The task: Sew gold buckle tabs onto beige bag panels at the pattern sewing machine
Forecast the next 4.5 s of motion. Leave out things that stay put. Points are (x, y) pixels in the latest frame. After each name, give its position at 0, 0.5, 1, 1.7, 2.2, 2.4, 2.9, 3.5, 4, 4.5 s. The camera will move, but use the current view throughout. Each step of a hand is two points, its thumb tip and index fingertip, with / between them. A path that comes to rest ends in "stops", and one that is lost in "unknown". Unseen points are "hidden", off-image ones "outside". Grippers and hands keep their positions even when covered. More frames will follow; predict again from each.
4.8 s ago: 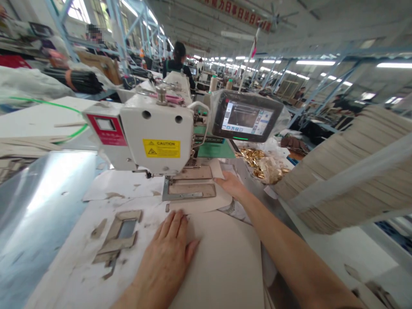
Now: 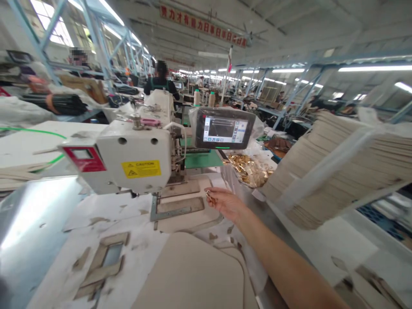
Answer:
gold buckle: (210, 199) (198, 202) (194, 204) (197, 197) (199, 194) stops
beige strap tab: hidden (192, 205) (191, 206) (185, 197) (183, 197) (184, 197) (185, 197) stops
right hand: (207, 194)/(209, 191) (197, 204)/(196, 202) (196, 213)/(188, 207) unknown

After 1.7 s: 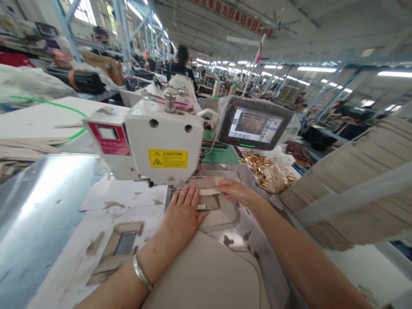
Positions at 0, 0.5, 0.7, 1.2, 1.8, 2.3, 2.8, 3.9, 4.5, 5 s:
left hand: (203, 210)/(199, 191) (200, 212)/(189, 192) (201, 211)/(189, 191) (202, 209)/(202, 194) (202, 209)/(203, 193) (203, 209)/(203, 193) (203, 209)/(203, 194) (203, 208)/(204, 194) (216, 206)/(220, 195) (190, 211)/(188, 197)

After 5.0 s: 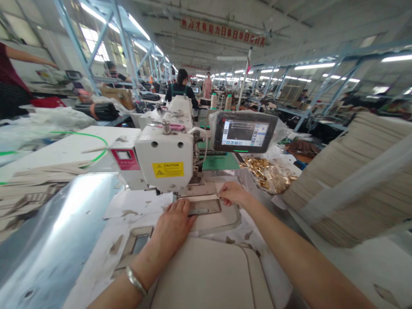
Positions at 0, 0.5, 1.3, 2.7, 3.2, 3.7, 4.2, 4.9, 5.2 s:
beige bag panel: (206, 206) (206, 206) (206, 206) (206, 206) (207, 203) (277, 217) hidden hidden hidden
beige bag panel: (203, 279) (203, 279) (203, 279) (203, 279) (203, 279) (236, 291) (243, 295) (212, 219) (205, 203)
gold buckle: (220, 196) (219, 195) (199, 198) (219, 192) (219, 194) (303, 217) hidden hidden hidden
beige strap tab: (198, 198) (199, 197) (178, 200) (198, 195) (198, 196) (269, 210) hidden hidden hidden
left hand: (194, 215)/(191, 202) (190, 214)/(186, 209) (169, 216)/(161, 214) (179, 213)/(179, 212) (213, 257)/(217, 242) (218, 262)/(223, 268) (216, 256)/(217, 258) (207, 268)/(211, 246) (202, 260)/(197, 235)
right hand: (218, 196)/(221, 195) (220, 196)/(221, 195) (200, 198)/(201, 200) (217, 192)/(219, 193) (218, 194)/(220, 194) (306, 217)/(306, 219) (276, 267)/(273, 261) unknown

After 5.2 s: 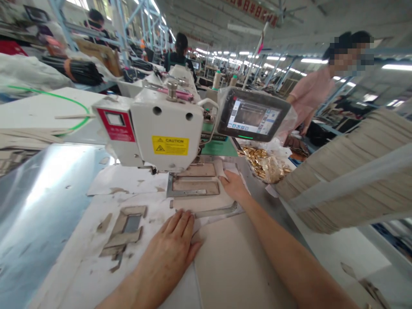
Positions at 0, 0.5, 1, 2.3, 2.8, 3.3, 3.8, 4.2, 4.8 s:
gold buckle: hidden hidden hidden hidden (245, 179) (231, 188) (232, 183) (230, 181) (239, 176)
left hand: (198, 241)/(193, 218) (196, 231)/(195, 213) (197, 228)/(196, 215) outside unknown
right hand: (220, 177)/(220, 179) (225, 188)/(225, 174) (228, 223)/(223, 205) unknown

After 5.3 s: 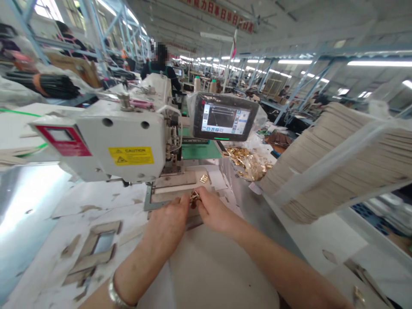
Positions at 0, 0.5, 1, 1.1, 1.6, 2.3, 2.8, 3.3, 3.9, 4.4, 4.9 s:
gold buckle: (194, 198) (195, 189) (193, 183) (192, 183) (197, 183) (194, 182) (198, 184) stops
beige strap tab: (180, 204) (183, 191) stops
left hand: (180, 209)/(186, 209) (184, 205)/(187, 189) (187, 205)/(182, 187) stops
right hand: (199, 206)/(191, 202) (190, 189)/(197, 192) (187, 184)/(194, 184) (188, 185)/(193, 185) (193, 185)/(197, 187) (194, 184)/(197, 184) (195, 185)/(199, 183) (197, 185)/(198, 183) stops

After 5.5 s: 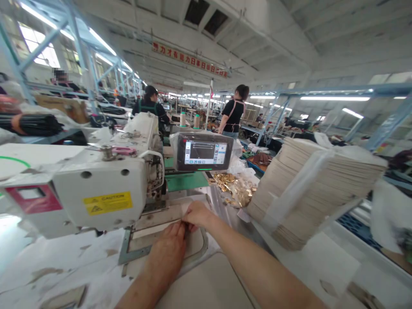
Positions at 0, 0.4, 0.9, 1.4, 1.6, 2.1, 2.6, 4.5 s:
beige bag panel: (206, 290) (206, 290) (206, 290) (206, 290) (206, 290) (206, 290) (206, 290) outside
gold buckle: (183, 222) (183, 222) (185, 221) (183, 223) (173, 225) (147, 231) (155, 225) (187, 219)
beige strap tab: (158, 228) (156, 230) (158, 229) (155, 231) (143, 234) (110, 244) (121, 235) (161, 227)
left hand: (181, 238)/(188, 226) (174, 241)/(174, 233) (149, 255)/(147, 239) (144, 254)/(137, 251) (132, 258)/(124, 256) (102, 269)/(84, 273) (114, 260)/(101, 256) outside
right hand: (186, 222)/(185, 224) (186, 223)/(187, 223) (187, 222)/(187, 223) (182, 223)/(184, 225) (174, 226)/(175, 229) (148, 235)/(150, 236) (155, 227)/(156, 228) (217, 221)/(220, 220)

